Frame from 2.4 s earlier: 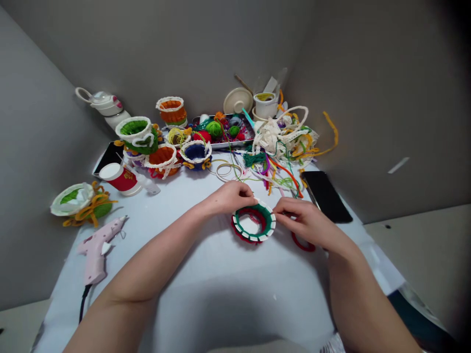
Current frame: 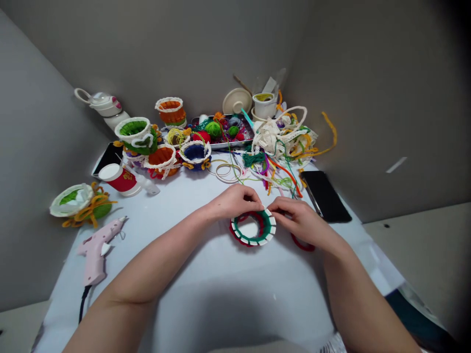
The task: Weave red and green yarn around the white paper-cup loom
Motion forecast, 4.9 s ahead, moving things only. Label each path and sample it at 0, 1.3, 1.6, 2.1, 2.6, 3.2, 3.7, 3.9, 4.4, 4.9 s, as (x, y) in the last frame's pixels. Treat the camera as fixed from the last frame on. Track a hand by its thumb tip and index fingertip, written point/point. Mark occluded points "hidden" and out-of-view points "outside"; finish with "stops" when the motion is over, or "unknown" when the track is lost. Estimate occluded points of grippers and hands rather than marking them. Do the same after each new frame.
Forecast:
left hand: (266, 209)/(261, 211) (255, 206)/(252, 209) (265, 210)/(262, 210) (261, 203)/(258, 207) (262, 204)/(257, 207) (255, 208)/(254, 209) (260, 204)/(258, 206) (262, 204)/(258, 206) (261, 204)/(257, 206) (264, 210)/(262, 205)
right hand: (272, 214)/(267, 218) (276, 219)/(274, 224) (268, 215)/(266, 219) (278, 212)/(274, 215) (278, 218)/(274, 220) (270, 215)/(266, 219) (277, 214)/(272, 217) (279, 213)/(276, 216) (282, 218)/(279, 221) (273, 216)/(270, 221)

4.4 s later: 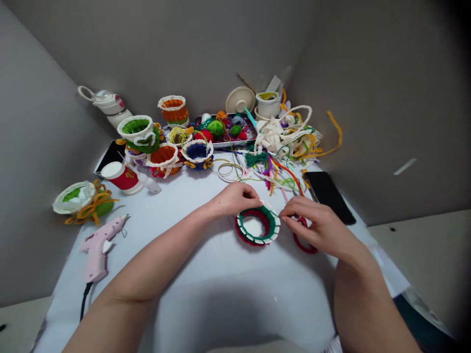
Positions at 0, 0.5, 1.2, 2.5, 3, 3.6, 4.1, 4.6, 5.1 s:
right hand: (285, 219)/(282, 222) (275, 217)/(272, 221) (281, 215)/(276, 218) (286, 218)/(280, 222) (268, 212)/(264, 215) (277, 209)/(275, 212) (283, 215)/(279, 218) (270, 211)/(266, 215) (268, 210)/(264, 214)

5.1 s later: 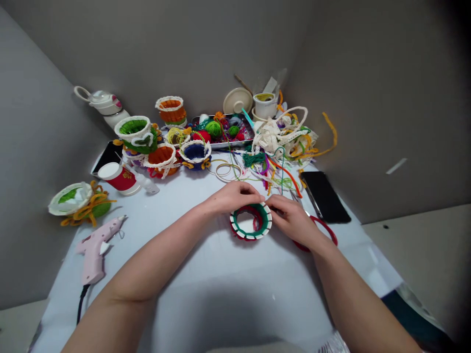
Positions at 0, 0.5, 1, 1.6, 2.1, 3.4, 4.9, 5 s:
right hand: (266, 210)/(262, 214) (277, 209)/(274, 211) (275, 213)/(272, 216) (269, 212)/(265, 216) (266, 210)/(263, 215) (279, 216)/(277, 220) (277, 209)/(272, 210) (276, 208)/(271, 210)

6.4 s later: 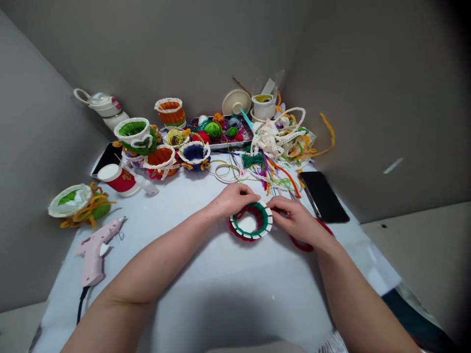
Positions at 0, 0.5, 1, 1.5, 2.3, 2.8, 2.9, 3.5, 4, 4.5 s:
dark green yarn bundle: (252, 160) (252, 160) (252, 160) (252, 160) (252, 160) (252, 160) (252, 160) (252, 160) (257, 169) (258, 169)
left hand: (262, 198)/(255, 203) (263, 203)/(261, 206) (261, 198)/(256, 202) (258, 197)/(254, 201) (260, 196)/(256, 200) (261, 198)/(259, 201) (259, 195)/(257, 198) (259, 194)/(256, 200) (257, 195)/(255, 200) (252, 196)/(250, 200)
right hand: (269, 212)/(265, 215) (267, 211)/(262, 213) (275, 209)/(273, 212) (279, 212)/(275, 216) (266, 206)/(263, 209) (268, 206)/(263, 209) (270, 207)/(265, 208) (273, 203)/(270, 206) (276, 212)/(269, 212) (270, 208)/(266, 212)

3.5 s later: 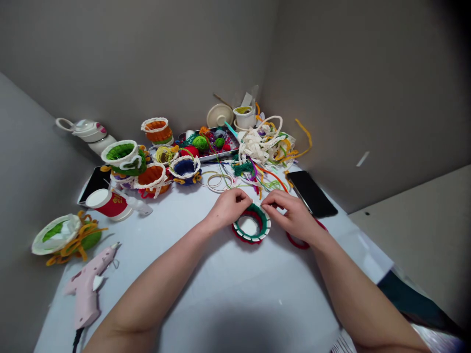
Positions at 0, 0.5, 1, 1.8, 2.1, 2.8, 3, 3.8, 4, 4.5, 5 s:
dark green yarn bundle: (243, 169) (247, 177) stops
left hand: (252, 201)/(250, 206) (250, 202)/(249, 206) (246, 203)/(245, 207) (258, 203)/(249, 210) (254, 205)/(249, 209) (260, 209)/(257, 211) (258, 208)/(256, 211) (253, 208)/(250, 211) (255, 208)/(254, 209) (250, 210)/(254, 210) (258, 208)/(255, 213)
right hand: (266, 207)/(263, 210) (270, 216)/(264, 217) (263, 213)/(261, 217) (262, 211)/(260, 216) (264, 210)/(261, 213) (267, 211)/(265, 215) (269, 209)/(268, 214) (269, 212)/(268, 217) (265, 213)/(264, 217) (264, 212)/(262, 215) (271, 208)/(270, 212)

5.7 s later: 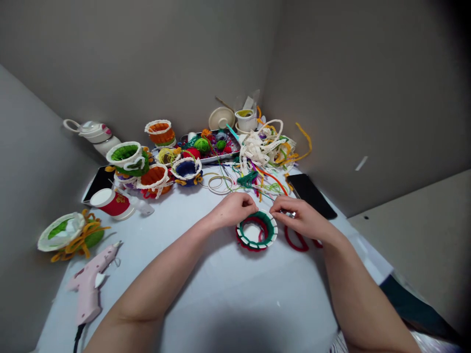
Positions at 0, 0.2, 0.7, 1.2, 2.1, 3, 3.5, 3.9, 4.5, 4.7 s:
left hand: (257, 209)/(254, 213) (253, 209)/(251, 214) (255, 209)/(253, 211) (259, 209)/(259, 212) (258, 208)/(256, 211) (268, 216)/(266, 214) (261, 210)/(261, 214) (260, 210)/(259, 213) (261, 214)/(259, 215) (267, 217)/(263, 216)
right hand: (273, 214)/(271, 218) (268, 215)/(266, 219) (266, 212)/(264, 216) (269, 211)/(267, 215) (275, 212)/(275, 217) (265, 216)/(263, 221) (272, 213)/(270, 216) (277, 216)/(277, 221) (265, 218)/(263, 222) (264, 217)/(264, 222)

